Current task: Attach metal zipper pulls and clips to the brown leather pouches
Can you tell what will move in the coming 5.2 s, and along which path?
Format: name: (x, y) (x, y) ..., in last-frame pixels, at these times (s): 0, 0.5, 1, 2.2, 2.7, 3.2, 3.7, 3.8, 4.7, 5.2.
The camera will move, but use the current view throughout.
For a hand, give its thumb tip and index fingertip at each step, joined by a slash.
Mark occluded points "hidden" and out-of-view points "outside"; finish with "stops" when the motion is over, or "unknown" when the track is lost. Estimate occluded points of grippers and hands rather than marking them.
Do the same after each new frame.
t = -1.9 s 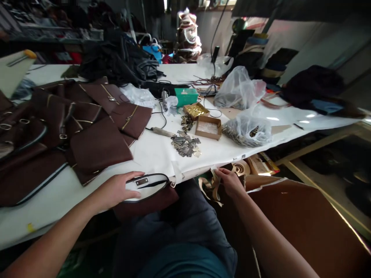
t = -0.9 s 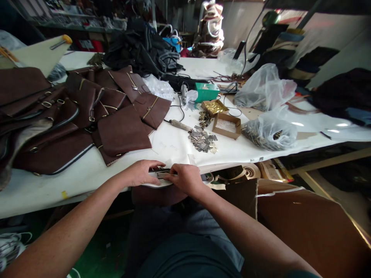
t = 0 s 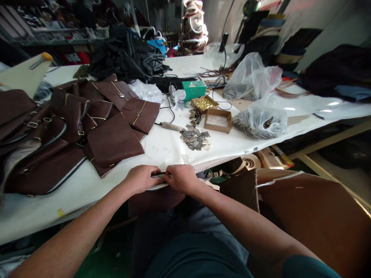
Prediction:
brown leather pouch: (157, 199) (161, 206) (173, 207) (215, 214) hidden hidden hidden hidden hidden hidden
brown leather pouch: (115, 141) (115, 141) (115, 141) (115, 141) (115, 141) (122, 142) (128, 142) (133, 143) (141, 138) (144, 169)
gold metal clasp: hidden hidden hidden hidden hidden hidden (193, 111) (192, 110) (192, 147) (197, 143)
left hand: (165, 179)/(160, 176) (170, 182)/(169, 182) (173, 187)/(171, 186) (189, 182)/(197, 175) (108, 153)/(92, 150) unknown
right hand: (164, 176)/(168, 175) (171, 186)/(173, 186) (224, 175)/(227, 183) (244, 199)/(237, 197) unknown

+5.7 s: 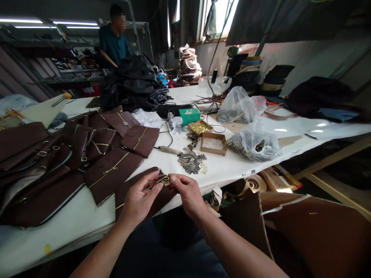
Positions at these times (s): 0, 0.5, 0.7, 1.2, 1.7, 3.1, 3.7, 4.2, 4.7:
brown leather pouch: (142, 195) (142, 195) (142, 195) (142, 195) (142, 195) (142, 195) (144, 192) (142, 197) (138, 210)
gold metal clasp: (165, 181) (155, 194) (153, 195) (154, 195) (151, 197) (143, 209) (148, 192) (151, 184) (147, 190)
left hand: (161, 185)/(159, 175) (154, 197)/(152, 185) (154, 199)/(151, 187) (153, 205)/(154, 197) (149, 200)/(144, 184) (140, 225)/(145, 197) (139, 190)/(130, 179) (134, 187)/(130, 178) (127, 196)/(132, 189)
right hand: (171, 176)/(168, 177) (158, 192)/(156, 185) (156, 193)/(155, 183) (158, 197)/(158, 191) (157, 204)/(158, 190) unknown

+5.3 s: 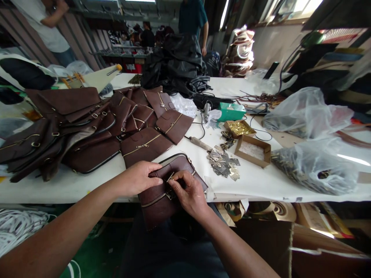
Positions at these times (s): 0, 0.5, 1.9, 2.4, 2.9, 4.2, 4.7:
brown leather pouch: (165, 193) (167, 198) (178, 221) (179, 219) (181, 221) (184, 223) (178, 237)
gold metal clasp: (171, 178) (175, 184) (191, 193) (189, 189) (188, 190) (182, 190) (176, 199)
left hand: (163, 182)/(168, 179) (169, 190)/(174, 187) (179, 198)/(181, 197) (180, 189)/(178, 191) (183, 192)/(182, 194) (178, 194)/(181, 184) (176, 203)/(179, 198)
right hand: (170, 180)/(172, 183) (174, 188)/(176, 191) (190, 193)/(192, 196) (189, 189)/(192, 193) (190, 191)/(194, 196) (190, 193)/(195, 179) (180, 190)/(184, 193)

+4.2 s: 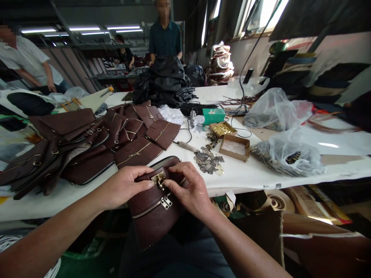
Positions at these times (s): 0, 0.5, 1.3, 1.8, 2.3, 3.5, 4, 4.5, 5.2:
brown leather pouch: (159, 205) (157, 217) (147, 219) (150, 208) (131, 176) (158, 187) (157, 187) (155, 187) (155, 190)
gold metal clasp: (159, 181) (156, 190) (151, 189) (149, 184) (138, 181) (162, 221) (161, 217) stops
left hand: (156, 184)/(162, 178) (154, 191)/(160, 189) (151, 188)/(160, 185) (147, 185)/(151, 176) (129, 188)/(136, 176) (168, 222)/(173, 210) (170, 218)/(175, 202) (171, 217)/(176, 201) (168, 217)/(173, 202)
right hand: (165, 181)/(168, 170) (159, 182)/(163, 184) (153, 184)/(158, 194) (149, 184)/(154, 187) (133, 189)/(141, 185) (179, 195)/(179, 201) (180, 196)/(181, 203) (205, 153)/(205, 152) (204, 154)/(203, 156)

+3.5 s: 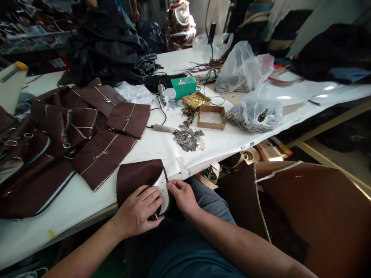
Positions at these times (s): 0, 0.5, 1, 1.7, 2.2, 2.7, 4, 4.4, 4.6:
silver metal backing plate: hidden hidden hidden (182, 133) (159, 185) stops
flat metal hand tool: (163, 128) (163, 128) (163, 128) (163, 128) (163, 128) (163, 128) (165, 171) (156, 175) (157, 176)
left hand: (162, 213)/(164, 201) (163, 209)/(164, 192) (163, 208)/(164, 191) (160, 209)/(162, 192) (158, 209)/(160, 193) (160, 210)/(163, 190) stops
right hand: (167, 183)/(168, 189) (167, 184)/(171, 190) (184, 131)/(184, 129) (183, 132)/(182, 134) (160, 181)/(159, 185) (159, 180)/(160, 183) (162, 144)/(166, 152) (144, 156)/(154, 164) (140, 169)/(151, 176)

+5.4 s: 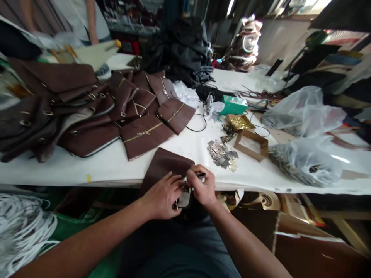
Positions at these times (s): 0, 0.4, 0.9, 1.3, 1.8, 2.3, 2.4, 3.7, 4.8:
brown leather pouch: (167, 174) (168, 177) (205, 236) (205, 209) (196, 205) (195, 200) (195, 200) (200, 195) hidden
silver metal backing plate: (186, 186) (187, 187) (188, 208) (187, 195) (182, 188) (179, 184) (179, 184) hidden hidden
flat metal hand tool: (196, 178) (198, 204) (215, 192) (195, 179) (188, 167) (192, 171) (191, 171) (192, 180) (205, 138)
left hand: (181, 205)/(187, 190) (183, 210)/(185, 196) (192, 237)/(180, 220) (186, 205)/(182, 198) (189, 193)/(186, 201) (187, 184)/(186, 194) (187, 184)/(187, 193) (193, 192)/(190, 194) unknown
right hand: (189, 170)/(193, 182) (188, 199)/(188, 200) (206, 210)/(201, 205) (198, 192)/(192, 192) (182, 157)/(184, 168) (192, 153)/(193, 165) (191, 152)/(193, 163) (182, 176)/(183, 184) (251, 197)/(249, 199)

